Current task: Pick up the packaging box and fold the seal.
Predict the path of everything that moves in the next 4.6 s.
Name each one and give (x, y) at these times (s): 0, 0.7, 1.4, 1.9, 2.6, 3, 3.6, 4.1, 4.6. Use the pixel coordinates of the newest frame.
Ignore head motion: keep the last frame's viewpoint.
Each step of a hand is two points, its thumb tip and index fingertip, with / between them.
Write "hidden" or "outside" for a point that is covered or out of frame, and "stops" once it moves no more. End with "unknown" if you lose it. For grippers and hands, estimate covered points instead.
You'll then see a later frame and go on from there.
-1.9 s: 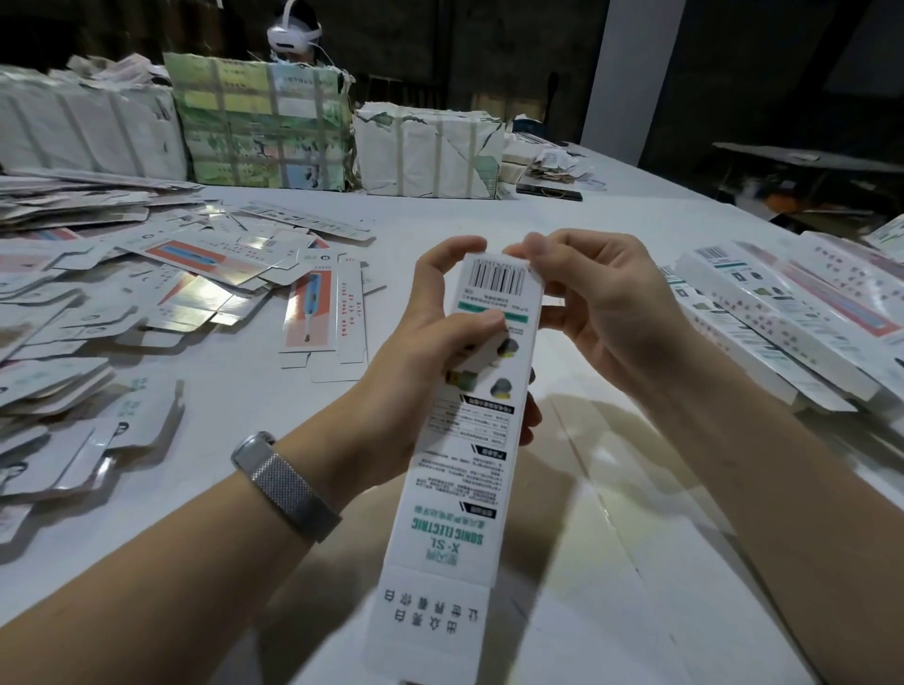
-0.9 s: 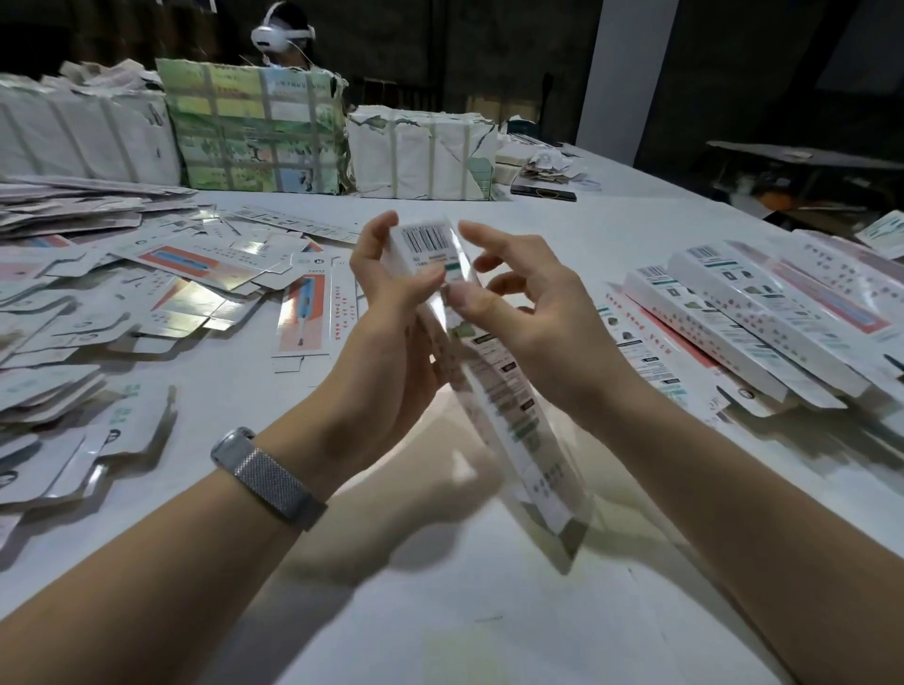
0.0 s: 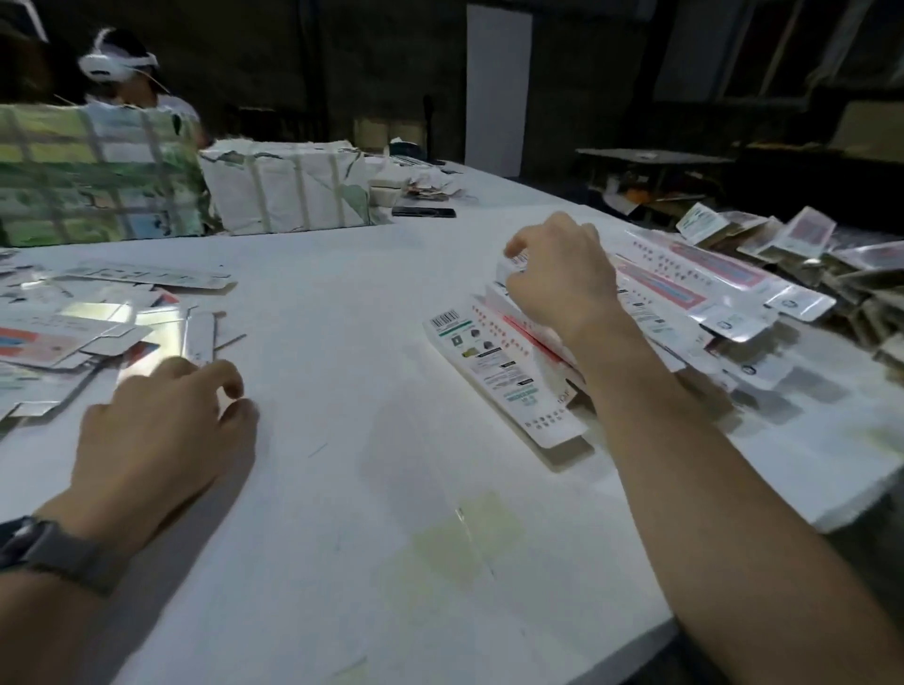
white toothbrush packaging box: (600, 318) (569, 314) stops
white toothbrush packaging box: (167, 350) (254, 355) (302, 418) (293, 439) (298, 450) (292, 467) (305, 469) (311, 476) (315, 500)
left hand: (249, 401)/(233, 393) (191, 373)/(228, 311) (318, 386)/(338, 310) (246, 314)/(326, 335) (290, 319)/(355, 333) (291, 323)/(277, 255) (268, 342)/(276, 285) (282, 322)/(249, 248) (302, 348)/(298, 266)
right hand: (519, 268)/(507, 246) (307, 347)/(291, 344) (299, 315)/(313, 236) (305, 319)/(301, 281) (335, 264)/(375, 302) (331, 261)/(350, 269) (313, 301)/(302, 296) (328, 306)/(319, 278) (333, 299)/(336, 310)

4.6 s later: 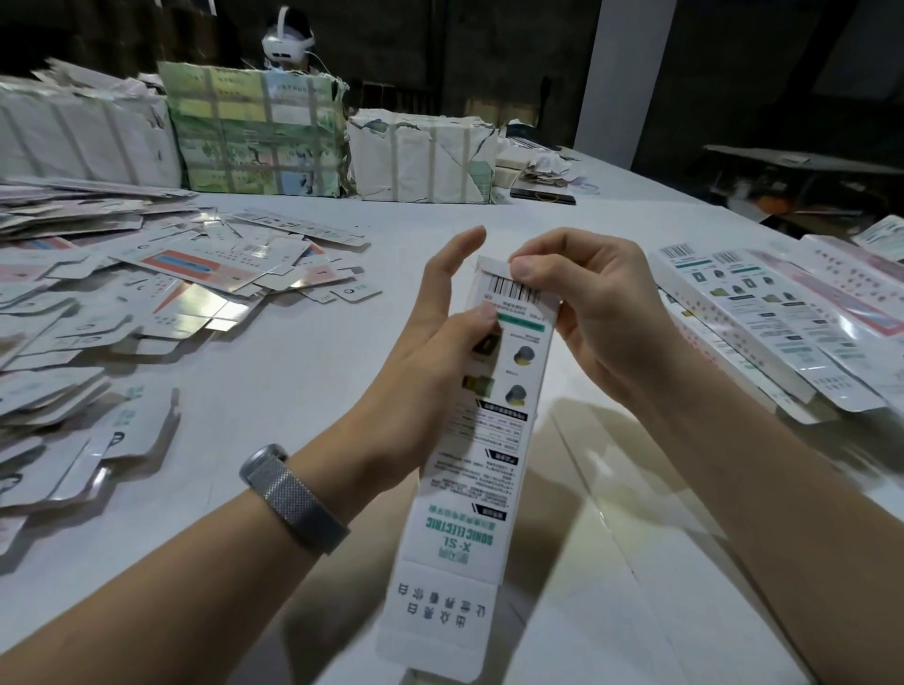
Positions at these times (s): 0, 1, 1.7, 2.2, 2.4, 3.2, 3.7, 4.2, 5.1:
white toothbrush packaging box: (477, 455) (460, 454) (452, 448) (455, 451) (460, 444) (525, 402) (827, 239) (809, 303) (809, 303)
white toothbrush packaging box: (188, 306) (188, 306) (188, 306) (188, 306) (188, 306) (188, 306) (188, 306) (188, 306) (309, 257)
left hand: (485, 307)/(491, 226) (485, 335)/(513, 243) (469, 311)/(494, 243) (464, 314)/(493, 254) (462, 307)/(481, 249) (483, 325)/(503, 210) (455, 339)/(487, 260) (372, 323)/(377, 285) (280, 267)/(275, 283)
right hand: (512, 265)/(515, 275) (525, 265)/(533, 283) (529, 245)/(499, 261) (522, 254)/(498, 268) (517, 246)/(483, 260) (451, 315)/(489, 223) (761, 233)/(753, 209) (528, 288)/(513, 276) (470, 346)/(449, 323)

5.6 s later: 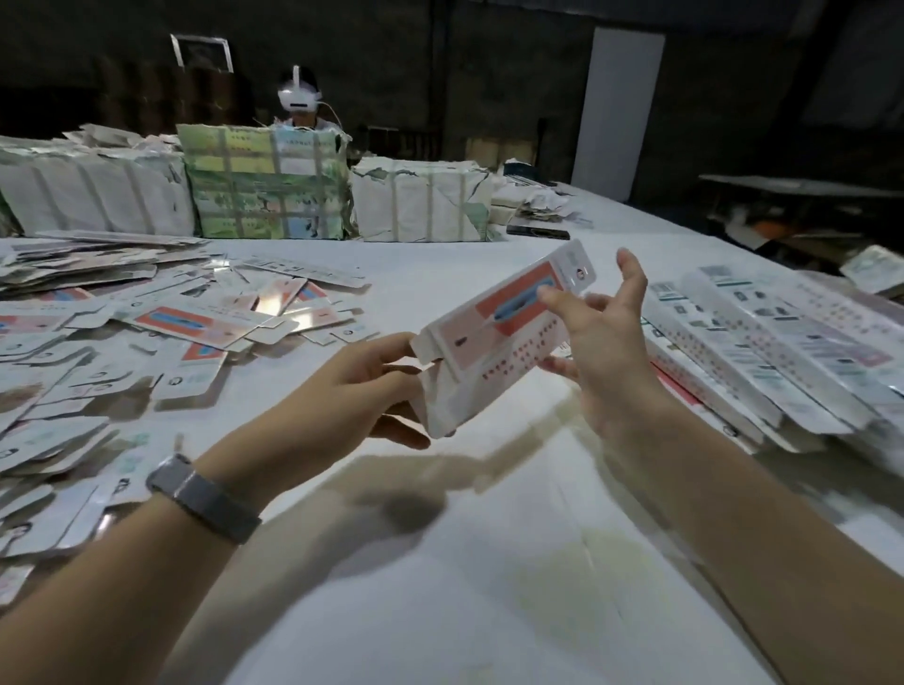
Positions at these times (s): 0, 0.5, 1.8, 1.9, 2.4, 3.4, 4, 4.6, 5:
white toothbrush packaging box: (501, 332) (479, 352) (438, 420) (443, 422) (453, 444) (481, 456) (491, 473) (477, 482) (476, 489)
left hand: (420, 383)/(468, 356) (450, 311)/(527, 331) (437, 326)/(513, 361) (467, 323)/(521, 355) (506, 390)/(510, 377) (487, 406)/(459, 286) (491, 375)/(438, 256) (491, 394)/(475, 292) (493, 402)/(473, 282)
right hand: (541, 281)/(612, 239) (495, 331)/(565, 209) (474, 320)/(493, 292) (479, 312)/(506, 299) (520, 278)/(555, 320) (496, 307)/(474, 298) (503, 310)/(504, 282) (500, 303)/(514, 318) (505, 314)/(506, 317)

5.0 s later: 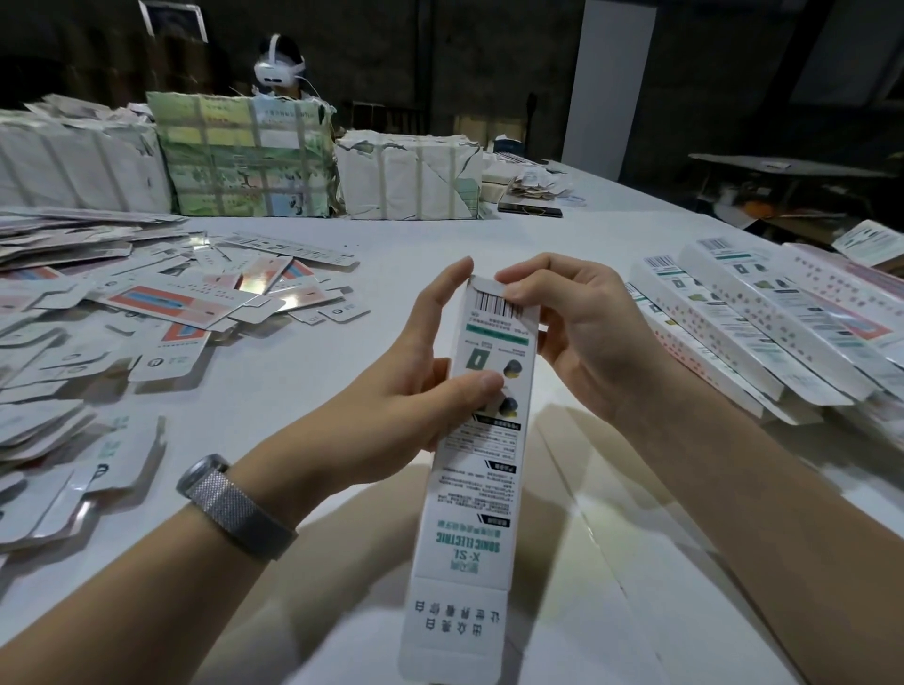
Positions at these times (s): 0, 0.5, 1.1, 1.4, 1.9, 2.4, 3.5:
white toothbrush packaging box: (477, 466) (466, 467) (443, 461) (450, 456) (524, 357) (725, 275) (805, 293)
white toothbrush packaging box: (172, 352) (172, 352) (172, 352) (172, 352) (172, 352) hidden (113, 365)
left hand: (492, 377)/(470, 252) (481, 371)/(468, 261) (467, 358)/(456, 277) (459, 350)/(444, 271) (442, 289)/(392, 203) (454, 337)/(447, 255) (239, 368)/(211, 322)
right hand: (503, 287)/(504, 289) (506, 282)/(498, 293) (501, 273)/(463, 274) (489, 281)/(454, 273) (444, 331)/(470, 223) (666, 275)/(681, 252) (442, 371)/(424, 371)

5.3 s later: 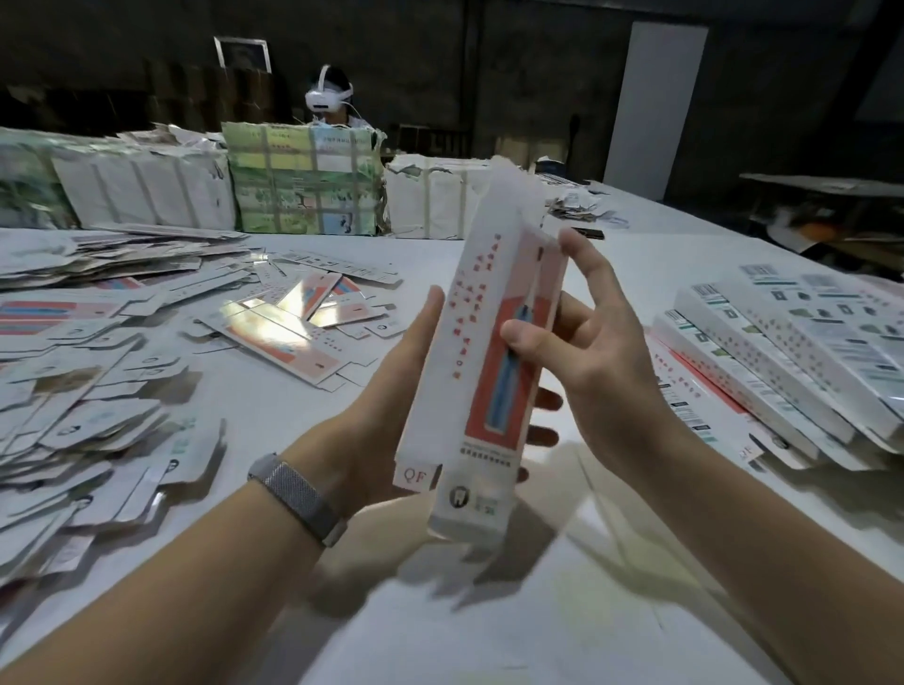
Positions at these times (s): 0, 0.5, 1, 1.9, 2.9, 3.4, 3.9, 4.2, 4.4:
white toothbrush packaging box: (483, 353) (487, 402) (504, 408) (496, 429) (497, 472) (509, 490) (499, 487) (474, 491) (465, 500)
left hand: (442, 288)/(535, 331) (449, 298)/(545, 384) (471, 309)/(561, 375) (490, 308)/(478, 249) (509, 337)/(496, 281) (520, 348)/(521, 293) (525, 350)/(526, 283) (506, 329)/(511, 293) (496, 332)/(503, 309)
right hand: (505, 324)/(559, 230) (509, 310)/(522, 265) (533, 279)/(567, 224) (516, 312)/(523, 239) (534, 309)/(536, 295) (531, 308)/(531, 315) (545, 297)/(550, 316) (560, 285)/(531, 304) (548, 291)/(521, 312)

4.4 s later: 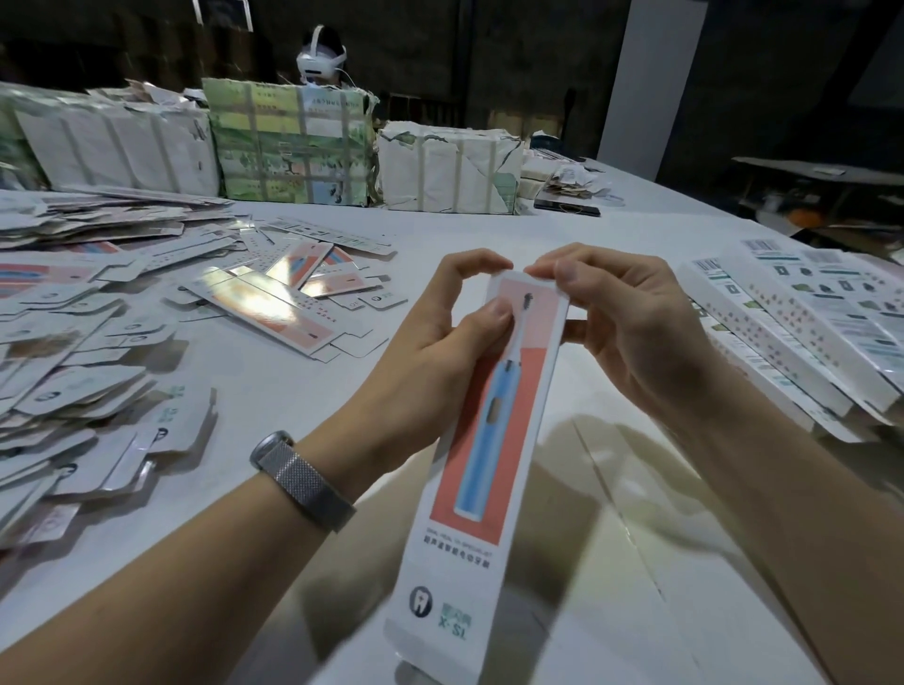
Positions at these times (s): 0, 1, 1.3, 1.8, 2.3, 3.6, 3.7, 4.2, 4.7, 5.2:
white toothbrush packaging box: (480, 463) (582, 329) (839, 203) outside (885, 266) stops
white toothbrush packaging box: (268, 309) (268, 309) (268, 309) (268, 309) (268, 309) (539, 322) (525, 328) (511, 299) (494, 370) (479, 395)
left hand: (503, 299)/(511, 275) (511, 280)/(487, 183) (507, 315)/(520, 260) (489, 326)/(504, 317) (397, 337)/(387, 305) (520, 343)/(515, 302) (517, 301)/(482, 249) (522, 265)/(523, 227) (513, 349)/(543, 278) (485, 269)/(561, 332)
right hand: (557, 258)/(531, 278) (524, 312)/(529, 214) (795, 210)/(814, 165) (838, 201)/(802, 181) (495, 354)/(474, 352) (547, 283)/(602, 213) (530, 286)/(589, 206) (517, 277)/(577, 170) (540, 266)/(554, 189) (528, 272)/(530, 253)

